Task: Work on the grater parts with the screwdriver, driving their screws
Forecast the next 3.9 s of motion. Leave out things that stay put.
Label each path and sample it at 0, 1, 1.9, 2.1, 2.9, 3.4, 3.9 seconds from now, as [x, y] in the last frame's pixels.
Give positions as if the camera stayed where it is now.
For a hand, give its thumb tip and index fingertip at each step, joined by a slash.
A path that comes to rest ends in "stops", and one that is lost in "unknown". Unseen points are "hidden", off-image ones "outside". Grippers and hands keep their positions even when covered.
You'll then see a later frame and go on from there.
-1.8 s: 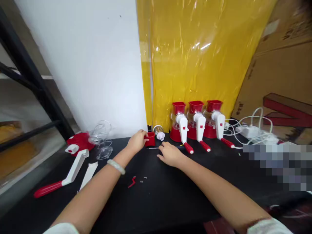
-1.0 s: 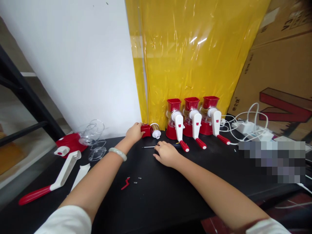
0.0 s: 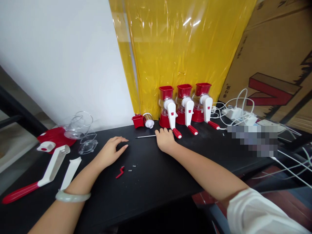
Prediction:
black and yellow screwdriver: [163, 135] [163, 139] [213, 149] [215, 146] [217, 146] stops
white crank cover strip: [71, 173] [71, 173] [71, 173] [71, 173] [71, 173] [65, 165] hidden
left hand: [128, 146]/[128, 142] [128, 145]/[128, 141] [131, 150]/[132, 148] [140, 177]/[151, 172] [86, 172]/[99, 163] [69, 171]/[84, 162] [76, 156]/[74, 152]
right hand: [159, 135]/[157, 133] [160, 135]/[158, 136] [214, 152]/[213, 150] [216, 150]/[217, 148] [218, 148]/[218, 146] stops

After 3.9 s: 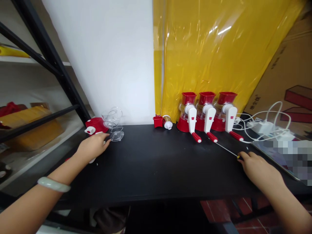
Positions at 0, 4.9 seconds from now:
left hand: [110, 140]/[108, 136] [113, 116]/[101, 114]
right hand: [241, 158]/[240, 159] [236, 154]/[234, 154]

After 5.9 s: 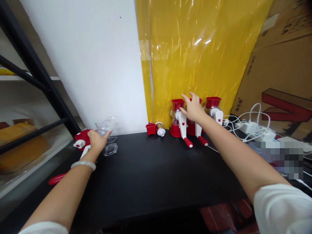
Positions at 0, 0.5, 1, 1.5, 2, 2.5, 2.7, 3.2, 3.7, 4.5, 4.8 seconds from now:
red food pusher: [177, 105] [176, 104] [175, 104] [175, 107] [175, 112] [166, 116] [166, 115] [154, 105] [146, 131] [150, 133] [150, 136]
white crank with red grip: [184, 131] [183, 132] [183, 133] [179, 139] [174, 146] [163, 155] stops
clear plastic grater housing: [176, 115] [175, 115] [175, 115] [175, 119] [176, 123] [168, 126] [168, 126] [166, 126] [167, 123] stops
red grater base: [175, 131] [175, 131] [175, 132] [174, 137] [173, 143] [171, 149] stops
left hand: [113, 129]/[102, 130] [110, 134]/[95, 130] [106, 132]/[91, 127] [101, 128]/[99, 123] [103, 130]/[102, 131] [103, 132]/[100, 131] [115, 131]/[112, 123] [157, 122]/[147, 103] [150, 132]/[147, 131] [155, 138]/[150, 134] [152, 137]/[148, 136]
right hand: [180, 108]/[183, 95] [171, 106]/[176, 98] [171, 107]/[174, 102] unknown

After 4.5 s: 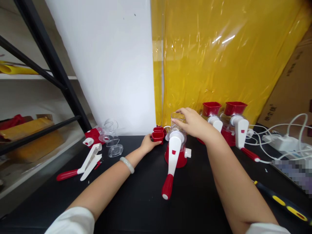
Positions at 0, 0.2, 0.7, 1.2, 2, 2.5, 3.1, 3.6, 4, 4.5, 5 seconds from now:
white crank with red grip: [172, 165] [172, 165] [172, 165] [172, 165] [172, 165] [172, 165] [172, 166] [169, 167] [154, 163] [144, 162] [129, 174]
metal grater drum: hidden hidden hidden hidden hidden hidden hidden hidden [179, 141] [168, 146] [161, 158]
clear plastic grater housing: [177, 129] [178, 128] [178, 128] [178, 128] [178, 128] [178, 128] [178, 128] [179, 129] [178, 137] [168, 142] [160, 150]
red grater base: [177, 157] [177, 157] [177, 157] [177, 157] [177, 157] [177, 157] [178, 157] [179, 159] [175, 164] [167, 168] [157, 176]
right hand: [172, 120]/[175, 114] [173, 120]/[176, 114] [174, 121]/[176, 115] [174, 122]/[176, 116] [174, 122]/[176, 116] [174, 123]/[175, 116] [175, 122]/[176, 116] [175, 123]/[178, 114] [170, 123]/[179, 115] [157, 127]/[173, 116] [186, 157]/[187, 156]

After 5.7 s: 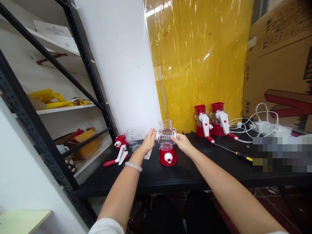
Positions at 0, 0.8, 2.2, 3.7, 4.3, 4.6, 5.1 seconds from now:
white crank with red grip: [149, 151] [149, 151] [130, 158] [147, 163] [147, 165] [149, 161] [149, 161]
metal grater drum: [167, 135] [167, 135] [178, 134] [188, 136] [182, 134] [182, 131] [180, 130]
clear plastic grater housing: [167, 134] [167, 134] [176, 133] [167, 134] stops
left hand: [156, 132]/[156, 135] [155, 132]/[155, 135] [134, 133]/[134, 136] [155, 145]/[153, 147] [154, 145]/[152, 144] [157, 141]/[156, 135] [168, 152]/[162, 140]
right hand: [169, 137]/[169, 138] [169, 137]/[169, 138] [182, 132]/[181, 132] [182, 128]/[184, 128] [179, 131]/[180, 128] [182, 136]/[179, 130] [179, 133]/[177, 129]

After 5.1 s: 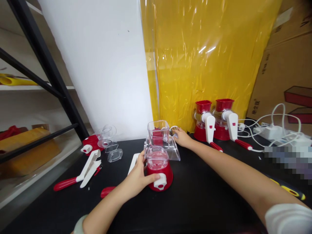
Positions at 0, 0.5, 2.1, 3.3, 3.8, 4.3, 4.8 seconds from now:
metal grater drum: [175, 133] [179, 148] hidden hidden hidden hidden hidden
clear plastic grater housing: [159, 143] [159, 143] [182, 125] [177, 154] [178, 154] [176, 153] [173, 157]
red grater base: [160, 177] [160, 182] [160, 179] [62, 169] [61, 171] [60, 174] [59, 177]
left hand: [159, 175]/[150, 149] [160, 188]/[149, 158] [176, 198]/[150, 157] [73, 171]/[60, 160] unknown
right hand: [173, 137]/[171, 130] [156, 120]/[156, 113] [182, 118]/[175, 101] [176, 151]/[169, 137] [175, 154]/[171, 132] [174, 151]/[170, 131] [164, 151]/[166, 129]

